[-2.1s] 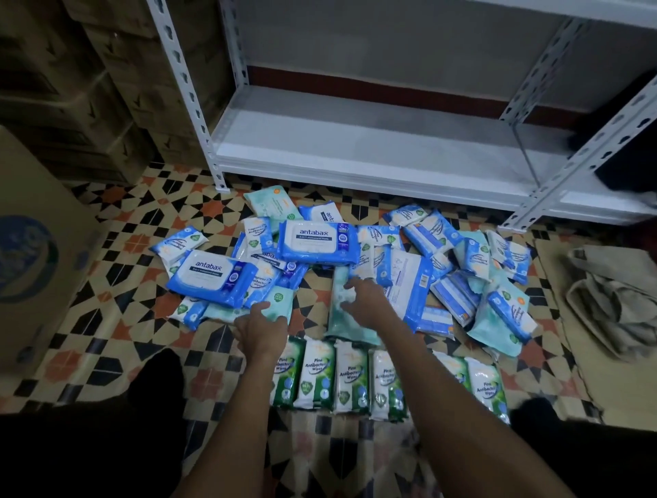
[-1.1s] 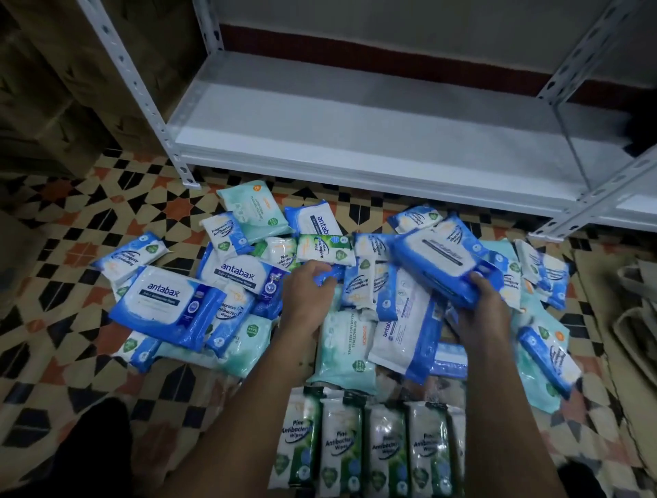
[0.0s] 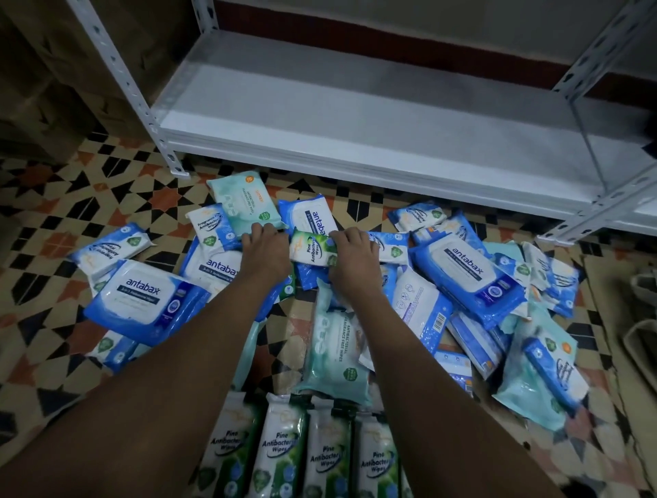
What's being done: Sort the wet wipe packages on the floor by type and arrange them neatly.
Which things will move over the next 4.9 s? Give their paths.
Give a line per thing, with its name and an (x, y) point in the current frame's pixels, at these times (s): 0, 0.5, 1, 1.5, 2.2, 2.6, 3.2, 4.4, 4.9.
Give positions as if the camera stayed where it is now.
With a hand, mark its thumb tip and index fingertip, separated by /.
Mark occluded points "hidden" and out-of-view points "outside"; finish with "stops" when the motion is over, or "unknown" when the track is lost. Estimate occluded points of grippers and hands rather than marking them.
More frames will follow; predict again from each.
green antibacterial wipes pack: (314, 249) (352, 254) (358, 331) (250, 439) (222, 449) (225, 449) (227, 444) (235, 444) (235, 444)
green antibacterial wipes pack: hidden (293, 273) (257, 300) (157, 431) (169, 454) (179, 447) (202, 415) (201, 435) (201, 435)
left hand: (283, 257)/(282, 237) (295, 268)/(303, 245) (255, 283)/(248, 263) (165, 387)/(137, 383) (172, 404)/(176, 401) (182, 434)/(178, 404) (203, 420)/(193, 434) (173, 383)/(171, 391) (175, 353)/(179, 351)
right hand: (336, 262)/(335, 231) (353, 278)/(371, 250) (325, 349)/(335, 351) (220, 460)/(267, 482) outside/(207, 458) outside/(217, 458) outside/(216, 463) (278, 343)/(272, 334) (247, 249)/(267, 237)

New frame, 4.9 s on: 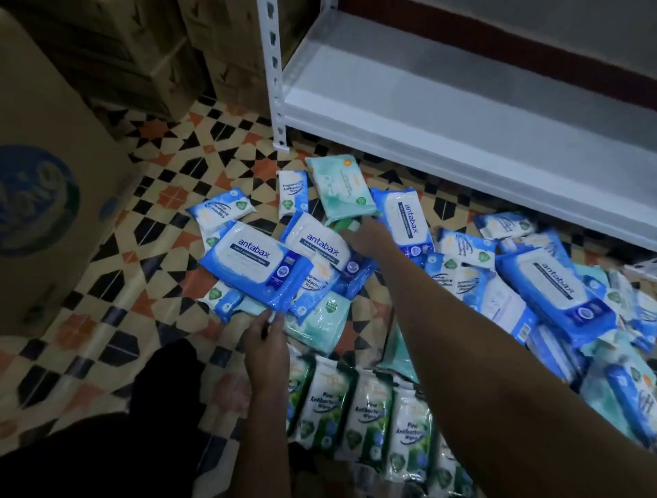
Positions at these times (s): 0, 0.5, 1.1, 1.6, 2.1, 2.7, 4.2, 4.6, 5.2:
green antibacterial wipes pack: (347, 225) (398, 199) (350, 378) (297, 387) (286, 401) (294, 397) (291, 435) stops
left hand: (277, 313)/(276, 312) (285, 308)/(281, 303) (324, 326)/(327, 342) (284, 333)/(273, 326) (287, 385)/(277, 365) (335, 410)/(270, 345) (336, 388)/(322, 353) (347, 400)/(319, 350) (351, 417)/(320, 368)
right hand: (343, 230)/(359, 221) (401, 201)/(408, 199) (376, 387)/(379, 385) (334, 398)/(333, 397) (344, 423)/(332, 425) (480, 413)/(514, 400) (374, 447)/(383, 368) (369, 439)/(379, 369) (386, 422)/(393, 379)

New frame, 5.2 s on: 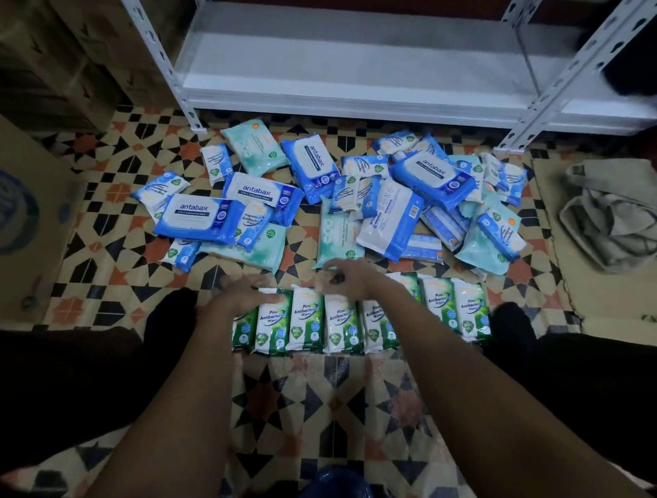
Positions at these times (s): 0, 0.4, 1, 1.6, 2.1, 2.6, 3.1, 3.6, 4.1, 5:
small blue and white wipes pack: (422, 247) (422, 247) (422, 247) (422, 247) (422, 247) (406, 244) (428, 232) (457, 245) (473, 264) (513, 258)
small blue and white wipes pack: (346, 193) (346, 193) (346, 193) (346, 193) (346, 193) (346, 193) (336, 196) (313, 206) (399, 239) (406, 247)
large mint green wipes pack: (489, 238) (489, 238) (489, 238) (489, 238) (489, 238) (489, 238) (489, 238) (489, 238) (489, 238) (511, 238)
left hand: (291, 297)/(270, 283) (384, 304)/(369, 280) (411, 302)/(403, 269) (406, 322)/(400, 287) (370, 244)/(368, 241) (360, 219)/(355, 217) (332, 207)/(324, 213) (313, 216)/(305, 215) (384, 243)/(379, 232) (392, 249)/(387, 240)
right hand: (316, 292)/(323, 271) (409, 277)/(417, 267) (427, 315)/(429, 275) (427, 334)/(427, 295) (416, 256)/(420, 244) (404, 257)/(408, 224) (416, 251)/(421, 236) (449, 240)/(445, 247) (451, 272)/(459, 258) (475, 263)/(489, 263)

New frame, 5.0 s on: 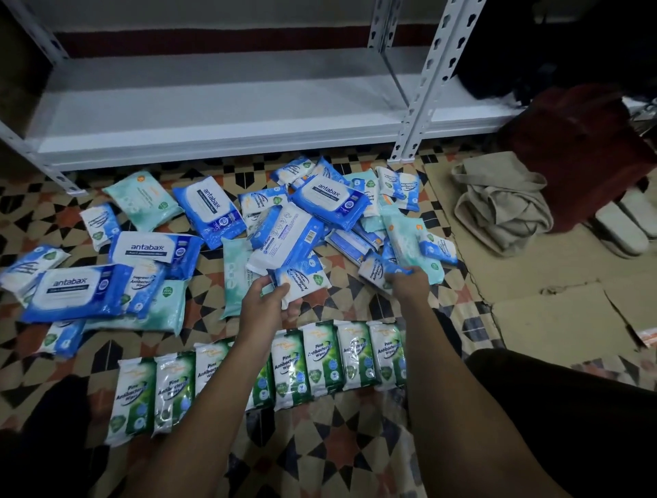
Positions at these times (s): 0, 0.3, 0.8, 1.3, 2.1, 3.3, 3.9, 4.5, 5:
small blue and white wipes pack: (302, 279) (311, 280) (318, 283) (316, 282) (315, 282) (343, 291) (352, 297) stops
small blue and white wipes pack: hidden (389, 263) (389, 263) (387, 255) (370, 268) (385, 264) (380, 290) (382, 286) (378, 286)
left hand: (286, 285)/(283, 277) (297, 285)/(293, 275) (302, 288)/(301, 279) (297, 288)/(294, 277) (298, 284)/(289, 276) (337, 271)/(335, 264) (345, 303)/(344, 269) stops
right hand: (383, 277)/(397, 273) (382, 292)/(396, 294) (396, 286)/(404, 285) (377, 271)/(385, 269) (368, 295)/(385, 274) (396, 267)/(410, 262) (373, 274)/(392, 259) (369, 292)/(395, 261) (365, 293)/(388, 261)

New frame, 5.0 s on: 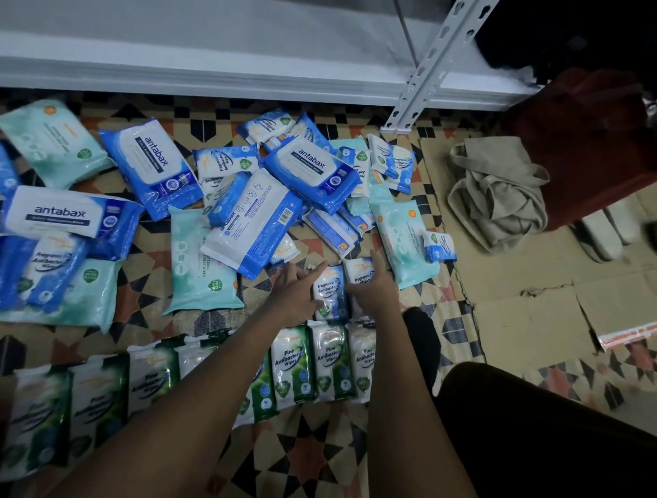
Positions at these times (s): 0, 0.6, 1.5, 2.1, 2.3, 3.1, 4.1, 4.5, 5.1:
small blue and white wipes pack: (439, 246) (439, 246) (432, 240) (384, 257) (374, 254) (379, 287) (379, 283) (376, 286) (371, 295)
small blue and white wipes pack: (284, 249) (284, 249) (286, 246) (296, 268) (293, 273) (314, 257) (328, 287) stops
left hand: (324, 299)/(323, 257) (292, 274)/(293, 266) (283, 263)/(282, 266) (274, 267)/(280, 273) (270, 267)/(282, 274) (304, 245)/(270, 226) (317, 291)/(314, 277) (326, 300)/(321, 284) (255, 252)/(254, 237)
right hand: (345, 287)/(373, 252) (419, 258)/(416, 258) (415, 250)/(414, 258) (347, 270)/(377, 254) (342, 268)/(360, 249) (378, 286)/(384, 284) (356, 294)/(378, 276) (348, 298)/(385, 276) (357, 262)/(385, 254)

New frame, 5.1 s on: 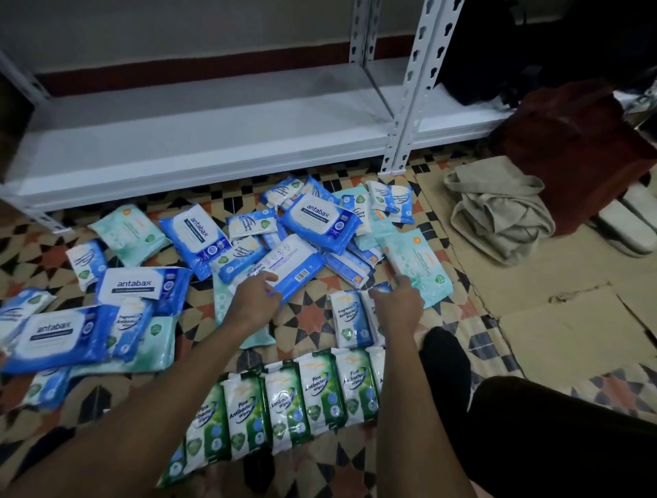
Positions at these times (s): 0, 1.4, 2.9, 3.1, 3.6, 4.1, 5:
small blue and white wipes pack: (238, 258) (218, 248) (305, 313) (314, 320) (317, 325) (314, 323) (318, 327)
small blue and white wipes pack: (347, 267) (341, 259) (347, 307) (346, 312) (346, 310) (349, 313) (350, 315)
left hand: (277, 292)/(276, 280) (220, 263)/(212, 261) (305, 313)/(302, 302) (313, 322)/(306, 304) (312, 341)/(303, 312) (303, 338)/(296, 318) (313, 345)/(301, 318)
right hand: (367, 289)/(394, 279) (343, 266)/(356, 272) (350, 291)/(359, 278) (358, 305)/(360, 285) (340, 313)/(353, 298) (330, 306)/(369, 283) (336, 307)/(364, 286)

